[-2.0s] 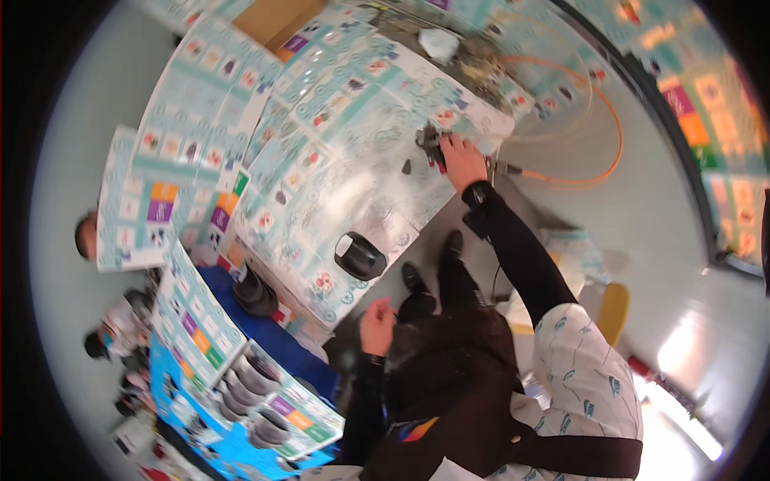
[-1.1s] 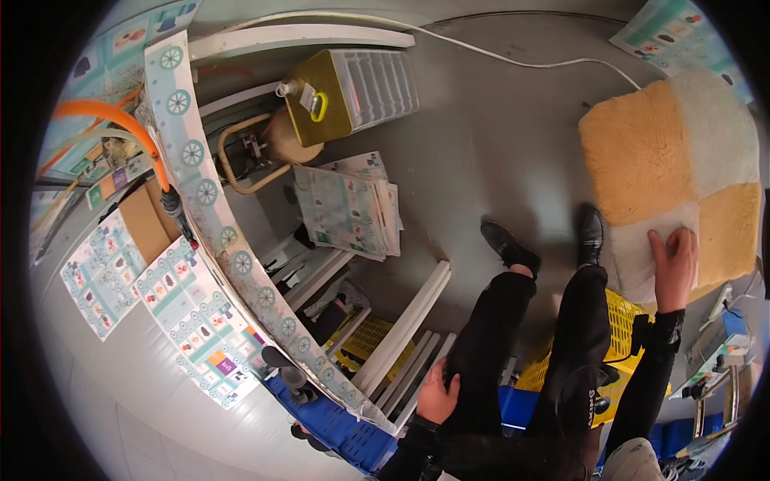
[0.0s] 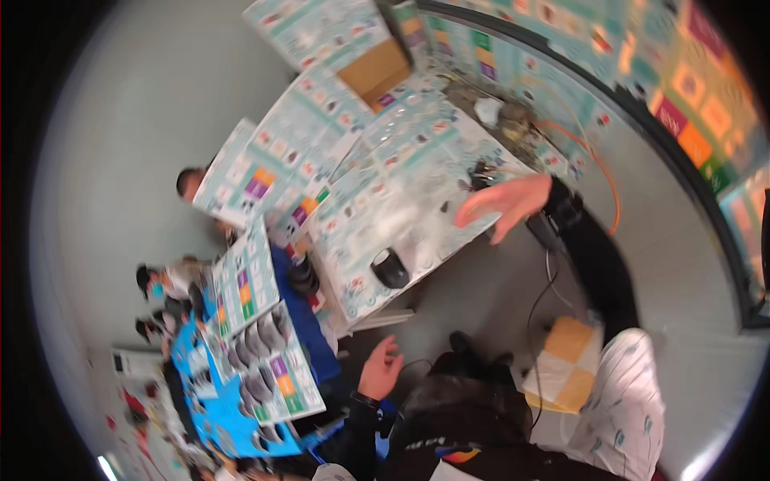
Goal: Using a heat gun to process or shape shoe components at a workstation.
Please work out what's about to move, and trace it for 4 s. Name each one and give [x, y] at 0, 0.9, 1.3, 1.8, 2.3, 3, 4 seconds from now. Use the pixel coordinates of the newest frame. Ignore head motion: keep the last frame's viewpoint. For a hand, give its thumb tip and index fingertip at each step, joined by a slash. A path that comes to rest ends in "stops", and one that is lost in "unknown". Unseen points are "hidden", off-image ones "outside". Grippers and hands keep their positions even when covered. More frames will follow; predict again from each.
left hand: [403, 360]/[394, 341] [415, 401]/[406, 399] [396, 419]/[387, 417] [401, 431]/[395, 429] [357, 477]/[344, 477] outside outside
right hand: [537, 353]/[506, 351] [480, 261]/[479, 259] [472, 287]/[474, 280] [473, 284]/[476, 278] [454, 265]/[462, 263] [456, 230]/[457, 239] [359, 453]/[329, 441]

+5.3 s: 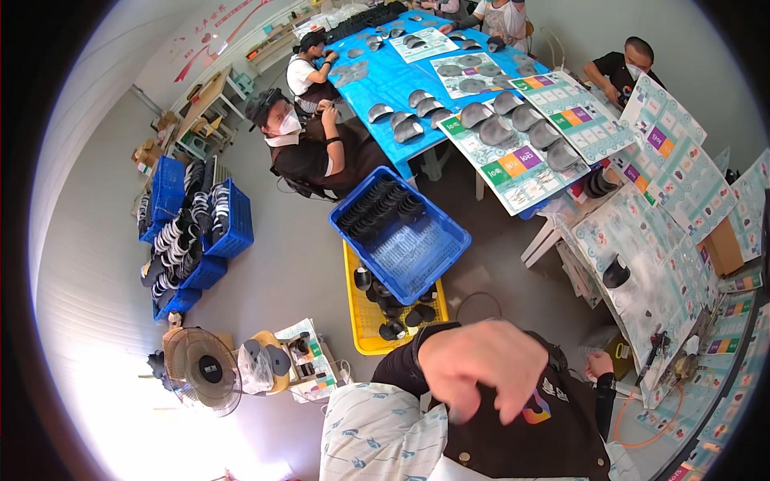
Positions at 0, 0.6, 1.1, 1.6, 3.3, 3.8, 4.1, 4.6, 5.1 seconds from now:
black spray gun with orange hose: [656, 349] [656, 349] [656, 349] [656, 349] [656, 349] [656, 349] [667, 341] [674, 338] [658, 266]
left hand: [452, 413]/[502, 409] [532, 257]/[534, 229] [586, 162]/[590, 119] [579, 222]/[582, 240] [552, 292]/[548, 275] [593, 164]/[589, 129] [596, 257]/[599, 242] [601, 265]/[599, 256] [593, 265]/[593, 262]
right hand: [589, 355]/[587, 357] [672, 344]/[689, 323] [737, 304]/[752, 278] [662, 307]/[649, 288] [613, 335]/[610, 308] [619, 354]/[621, 352] [645, 355]/[661, 349] [657, 350]/[659, 351] [638, 288]/[635, 285]

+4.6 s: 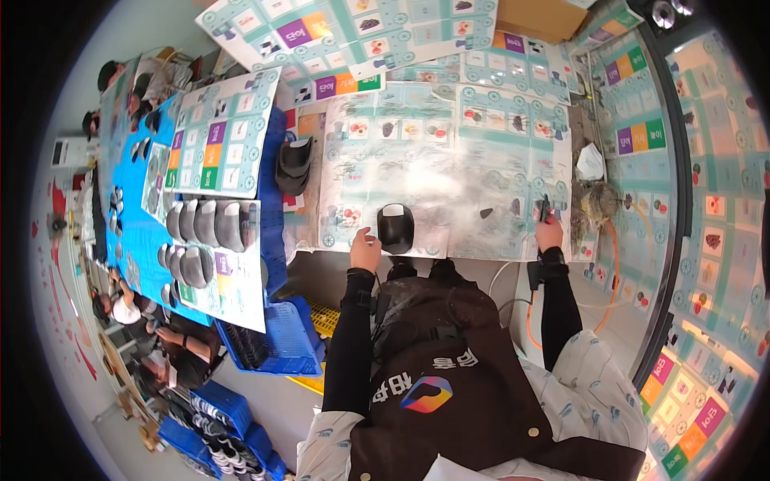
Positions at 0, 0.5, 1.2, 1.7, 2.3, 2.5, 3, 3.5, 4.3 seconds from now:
black spray gun with orange hose: [545, 210] [413, 235] [410, 225] [419, 229] [419, 241] [410, 250] [418, 245] [417, 249] [417, 220]
left hand: [380, 234]/[372, 223] [378, 232]/[378, 223] [383, 231]/[384, 223] [383, 232]/[384, 223] [382, 233]/[385, 227] [383, 232]/[385, 227] [383, 232]/[385, 227] [389, 230]/[386, 228] [353, 253]/[355, 249]
right hand: [539, 221]/[543, 216] [427, 242]/[425, 234] [426, 234]/[425, 225] [435, 239]/[435, 232] [434, 250]/[431, 244] [429, 252]/[426, 246] [433, 250]/[430, 244] [434, 254]/[434, 245] [424, 228]/[420, 221]

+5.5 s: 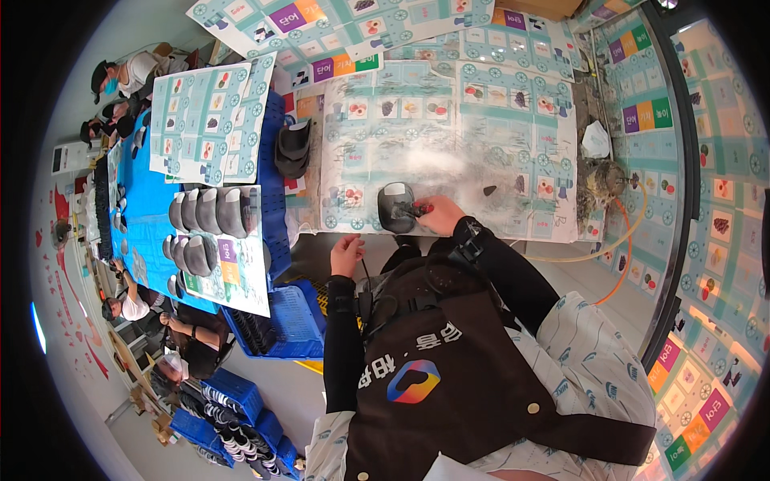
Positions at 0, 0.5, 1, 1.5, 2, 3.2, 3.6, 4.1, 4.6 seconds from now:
black spray gun with orange hose: [411, 210] [411, 206] [409, 215] [410, 218] [422, 216] [539, 193] [540, 189] [549, 182] [558, 188]
black curved shoe piece with white patch: [396, 207] [396, 207] [396, 207] [396, 207] [396, 207] [265, 262] [219, 260] [224, 253] [221, 253]
left hand: [356, 236]/[359, 233] [355, 237]/[357, 233] [355, 237]/[357, 234] [355, 238]/[358, 235] [373, 218]/[371, 213] [251, 260]/[247, 261] [205, 261]/[205, 251] [214, 254]/[212, 243] [209, 255]/[209, 243]
right hand: [422, 214]/[414, 203] [422, 212]/[415, 202] [419, 219]/[413, 207] [421, 220]/[414, 210] [429, 218]/[423, 211] [539, 203]/[541, 195] [536, 201]/[541, 179] [543, 193]/[548, 176] [555, 197]/[560, 184]

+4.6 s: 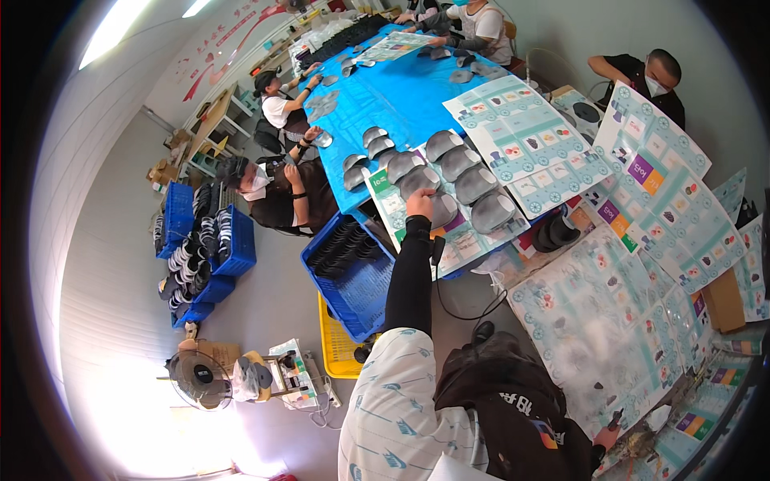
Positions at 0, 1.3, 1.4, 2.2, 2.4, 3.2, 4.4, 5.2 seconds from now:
left hand: [424, 194]/[433, 188] [491, 356]/[485, 292] [498, 363]/[497, 301] [553, 374]/[536, 367] [557, 374]/[540, 367] [569, 367]/[552, 367] [572, 379]/[562, 380] [681, 472]/outside
right hand: [608, 425]/[617, 421] [616, 416]/[621, 413] [617, 415]/[621, 412] [613, 416]/[618, 415] [614, 415]/[619, 413] [613, 423]/[615, 421] [610, 424]/[616, 427] [588, 429]/[595, 429]

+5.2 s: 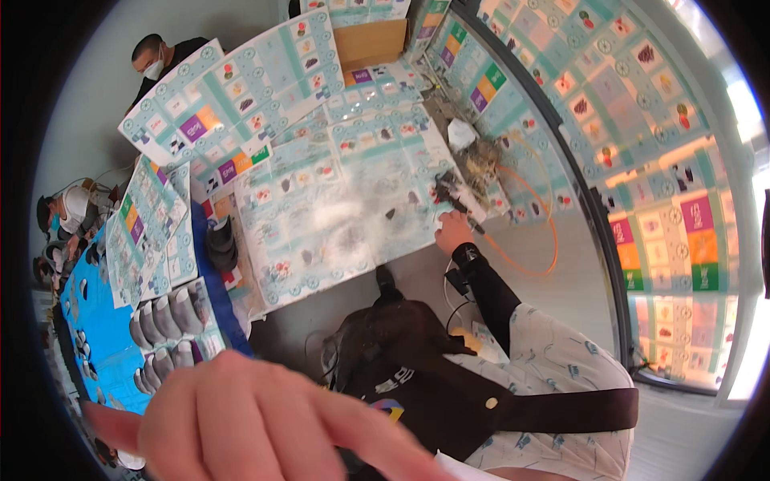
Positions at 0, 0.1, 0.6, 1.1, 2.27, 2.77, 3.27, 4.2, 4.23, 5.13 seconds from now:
right hand: [440, 228]/[444, 219] [445, 246]/[447, 236] [361, 318]/[352, 309] [300, 439]/[252, 468] [324, 314]/[306, 324] [390, 308]/[383, 301] [481, 343]/[486, 342] [507, 345]/[506, 347] [499, 353]/[499, 355] [510, 359]/[510, 360]

